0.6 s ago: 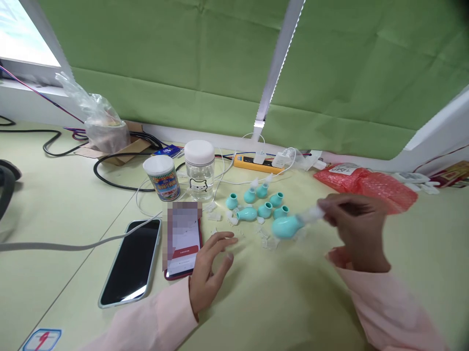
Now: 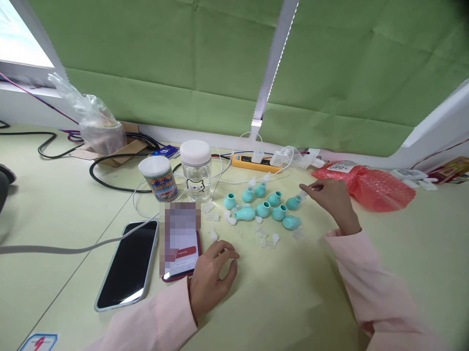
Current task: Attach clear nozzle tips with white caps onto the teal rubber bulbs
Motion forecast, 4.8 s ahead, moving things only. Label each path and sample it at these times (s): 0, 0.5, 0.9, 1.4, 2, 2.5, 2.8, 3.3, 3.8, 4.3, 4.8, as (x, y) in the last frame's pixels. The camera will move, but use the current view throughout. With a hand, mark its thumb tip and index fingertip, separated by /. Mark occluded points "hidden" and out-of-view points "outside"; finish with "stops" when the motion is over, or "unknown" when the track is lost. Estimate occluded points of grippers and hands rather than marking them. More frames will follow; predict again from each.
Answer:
clear plastic nozzle connector: (263, 242) (263, 242) (248, 239) (234, 250) (233, 247) (231, 249) (230, 249) (228, 248) (227, 247) (227, 247) (232, 249)
left hand: (233, 260)/(241, 260) (233, 261)/(240, 260) (238, 260)/(241, 239) (236, 254)/(236, 245) (238, 250)/(236, 243) (238, 251)/(235, 244) (238, 252)/(236, 244) (236, 251)/(235, 242) (236, 251)/(235, 243) (235, 251)/(234, 244) (237, 254)/(237, 242)
right hand: (302, 185)/(308, 190) (265, 230)/(263, 225) (252, 242)/(249, 237) (241, 236)/(239, 232) (242, 234)/(242, 237) (243, 245)/(241, 247) (240, 249)/(236, 248) (240, 250)/(231, 245) (240, 250)/(231, 244) (237, 254)/(231, 242) (241, 247)/(232, 242)

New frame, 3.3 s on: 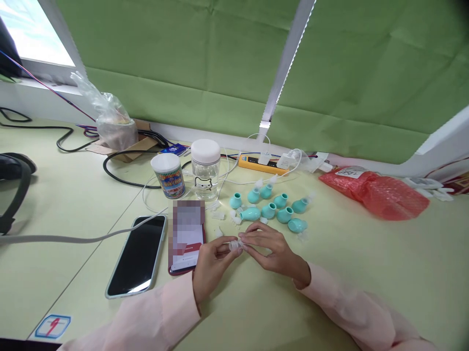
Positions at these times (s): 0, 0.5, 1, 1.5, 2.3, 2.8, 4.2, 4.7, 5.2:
teal rubber bulb: (251, 214) (251, 214) (251, 214) (251, 214) (249, 214) (261, 234) (259, 255) (259, 256) (258, 260)
clear plastic nozzle connector: (235, 245) (235, 244) (234, 243) (240, 246) (239, 247) (232, 239) (242, 250) (240, 255) (239, 254)
left hand: (243, 249)/(241, 241) (242, 248)/(242, 241) (241, 248)/(240, 242) (243, 252)/(244, 240) (243, 253)/(240, 244) (237, 243)/(235, 229) (239, 243)/(235, 248) (248, 260)/(241, 260) (253, 270)/(248, 249)
right hand: (246, 248)/(239, 243) (246, 248)/(238, 242) (243, 252)/(238, 239) (247, 245)/(238, 239) (252, 220)/(246, 208) (258, 241)/(256, 230) (258, 249)/(252, 248) (253, 258)/(251, 253) (246, 282)/(245, 253)

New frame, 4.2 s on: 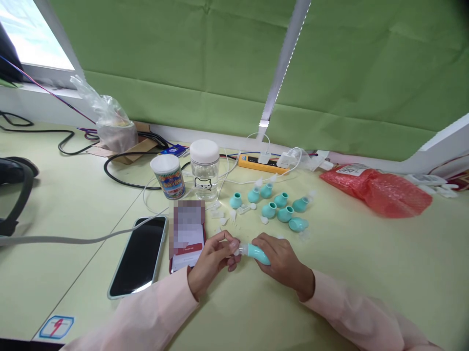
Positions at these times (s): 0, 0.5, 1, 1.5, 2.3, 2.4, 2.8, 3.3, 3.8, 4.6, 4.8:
teal rubber bulb: (259, 254) (259, 255) (258, 260) (226, 273) (227, 265) (227, 268) (229, 261) (232, 268) (233, 269) (229, 265) (230, 265)
clear plastic nozzle connector: (241, 251) (240, 255) (238, 255) (233, 245) (242, 251) (241, 249) (246, 255) (246, 265) (247, 265) (244, 259) (245, 258)
translucent white pointed cap: hidden hidden hidden hidden (265, 230) (262, 229) (255, 250) (256, 262) (255, 262) (254, 256) (253, 255)
left hand: (239, 243)/(235, 249) (248, 260)/(241, 261) (253, 270)/(248, 250) (239, 251)/(243, 250) (248, 259)/(246, 255) (246, 252)/(244, 256) (252, 264)/(249, 257) (255, 275)/(253, 274) (253, 276)/(254, 262) (251, 269)/(249, 253) (251, 267)/(249, 253)
right hand: (259, 249)/(252, 248) (253, 258)/(251, 253) (246, 282)/(245, 253) (265, 222)/(268, 221) (266, 225)/(266, 230) (261, 232)/(258, 231) (260, 257)/(252, 246) (261, 269)/(260, 271) (262, 269)/(262, 271) (259, 259)/(258, 259) (254, 262)/(259, 259)

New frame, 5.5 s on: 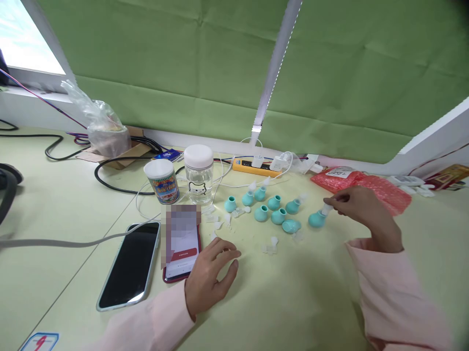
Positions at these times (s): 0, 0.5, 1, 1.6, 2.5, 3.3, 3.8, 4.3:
teal rubber bulb: (317, 219) (309, 212) stops
clear plastic nozzle connector: (270, 250) (270, 250) (270, 250) (262, 244) (248, 246) stops
left hand: (235, 262)/(244, 259) (238, 267)/(246, 251) (245, 271)/(247, 244) (236, 258)/(248, 248) (240, 253)/(242, 253) (240, 253)/(245, 246) (237, 254)/(246, 246) (235, 259)/(247, 245)
right hand: (326, 203)/(334, 210) (322, 198)/(327, 194) (265, 245)/(258, 237) (263, 248)/(256, 244) (250, 256)/(247, 240) (247, 256)/(244, 244) (246, 256)/(244, 245) (246, 252)/(243, 244)

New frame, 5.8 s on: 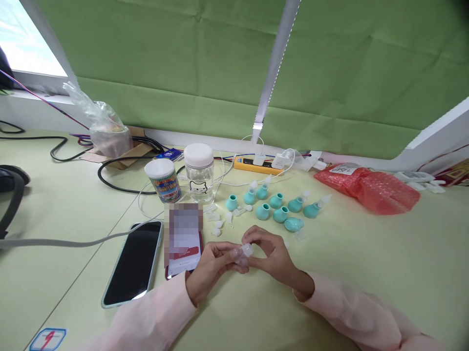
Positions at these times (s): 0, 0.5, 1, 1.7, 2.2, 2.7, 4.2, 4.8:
teal rubber bulb: (281, 214) (280, 214) (286, 208) (262, 247) (256, 250) (255, 253) (222, 269) (228, 264)
clear plastic nozzle connector: (244, 253) (240, 249) (238, 243) (240, 248) (239, 249) (239, 250) (228, 242) (244, 257)
translucent white pointed cap: hidden (279, 242) (279, 242) hidden hidden hidden (264, 253) (253, 252)
left hand: (242, 251)/(249, 255) (236, 244)/(243, 244) (237, 246)/(241, 248) (239, 249)/(241, 247) (243, 250)/(240, 251) (244, 253)/(242, 248) (234, 247)/(234, 240) (248, 264)/(250, 246)
right hand: (240, 263)/(243, 248) (282, 211)/(288, 206) (287, 213)/(294, 209) (256, 245)/(256, 244) (256, 246)/(252, 249) (253, 249)/(251, 251) (270, 255)/(266, 251) (259, 258)/(255, 254)

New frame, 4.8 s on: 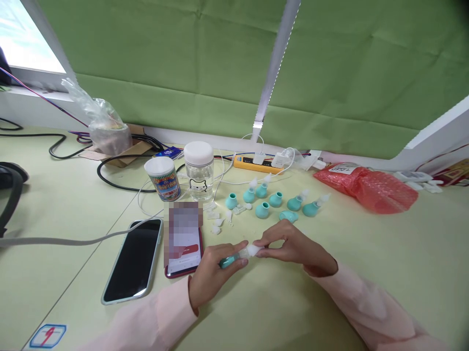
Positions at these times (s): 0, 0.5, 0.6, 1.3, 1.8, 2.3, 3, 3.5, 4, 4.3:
teal rubber bulb: (227, 261) (227, 269) (227, 268) (227, 282) (224, 270) (248, 256) (310, 221) stops
clear plastic nozzle connector: (243, 254) (242, 261) (242, 261) (243, 262) (240, 257) (263, 246) (320, 214) stops
translucent white pointed cap: (253, 250) (251, 258) (251, 257) (252, 254) (248, 252) (271, 239) (325, 210) stops
clear plastic nozzle connector: (299, 235) (299, 235) (299, 235) (299, 235) (299, 235) (299, 235) (299, 235) (299, 235) (269, 244) (235, 254)
left hand: (247, 261)/(250, 244) (246, 266)/(249, 254) (246, 267)/(250, 255) (248, 259)/(256, 266) (249, 258)/(255, 260) (247, 263)/(248, 240) (240, 255)/(248, 255) (244, 260)/(251, 261) (250, 265)/(253, 263) (247, 255)/(250, 246)
right hand: (259, 255)/(254, 252) (257, 262)/(253, 264) (257, 263)/(251, 261) (255, 257)/(250, 255) (251, 258)/(242, 251) (271, 239)/(267, 238) (326, 203)/(331, 206) (302, 239)/(296, 244) unknown

